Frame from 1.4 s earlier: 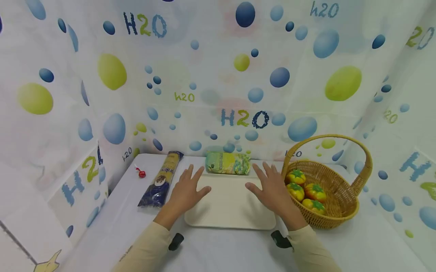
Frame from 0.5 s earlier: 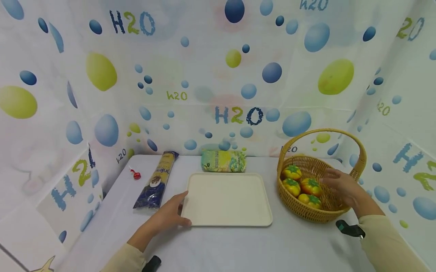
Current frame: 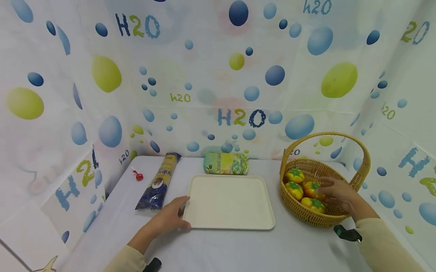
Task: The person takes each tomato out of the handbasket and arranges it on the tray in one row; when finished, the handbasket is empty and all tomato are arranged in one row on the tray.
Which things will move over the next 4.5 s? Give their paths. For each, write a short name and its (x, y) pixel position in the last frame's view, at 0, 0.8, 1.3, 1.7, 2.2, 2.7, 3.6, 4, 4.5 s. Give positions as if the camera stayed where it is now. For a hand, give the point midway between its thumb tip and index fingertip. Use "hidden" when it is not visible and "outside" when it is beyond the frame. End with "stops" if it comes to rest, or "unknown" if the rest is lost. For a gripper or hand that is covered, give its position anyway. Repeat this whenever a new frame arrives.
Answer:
yellow-red tomato with green top: (313, 190) (318, 184) (313, 182) (271, 183) (235, 186) (208, 197) (194, 212) stops
right hand: (312, 183) (318, 181) (311, 179) (270, 179) (232, 181) (204, 193) (188, 207) (189, 207) (193, 206)

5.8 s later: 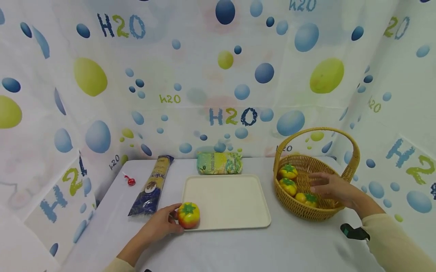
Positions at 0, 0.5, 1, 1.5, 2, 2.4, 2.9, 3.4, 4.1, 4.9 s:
yellow-red tomato with green top: (307, 200) (307, 200) (306, 200) (304, 198) (306, 188) (305, 179) (284, 175) (264, 178) (227, 198) (212, 215)
right hand: (304, 181) (299, 190) (298, 195) (299, 196) (303, 184) (302, 175) (282, 173) (261, 176) (222, 195) (207, 211)

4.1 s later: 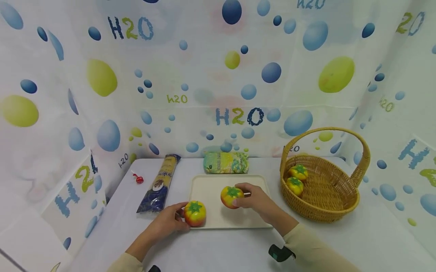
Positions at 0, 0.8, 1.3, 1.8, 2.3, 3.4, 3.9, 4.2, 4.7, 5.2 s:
yellow-red tomato with green top: (232, 197) (218, 214) stops
right hand: (228, 194) (213, 210) (212, 210) (227, 196) (281, 165) (309, 159) (301, 167) (296, 170) (295, 171) (300, 166)

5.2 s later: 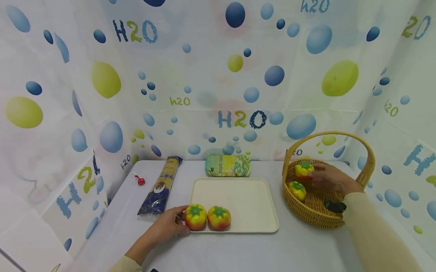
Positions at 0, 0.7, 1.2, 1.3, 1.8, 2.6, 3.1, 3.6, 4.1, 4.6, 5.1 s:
yellow-red tomato with green top: (304, 171) (309, 166) (290, 175) (283, 177) (256, 194) (243, 218) stops
right hand: (303, 170) (310, 164) (289, 173) (282, 176) (254, 192) (241, 212) (240, 212) (240, 211) (258, 195) (299, 171) (311, 164)

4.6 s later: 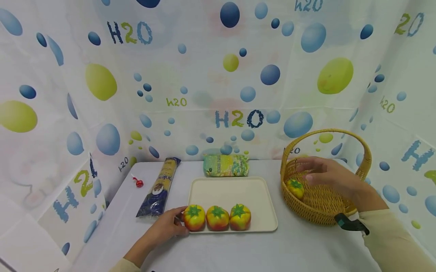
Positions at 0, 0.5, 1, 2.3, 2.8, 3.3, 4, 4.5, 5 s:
yellow-red tomato with green top: (295, 188) (295, 188) (295, 188) (296, 186) (302, 177) (294, 176) (278, 185) (270, 194) (263, 205)
right hand: (296, 169) (309, 162) (300, 174) (292, 186) (300, 175) (293, 173) (278, 182) (270, 191) (262, 202)

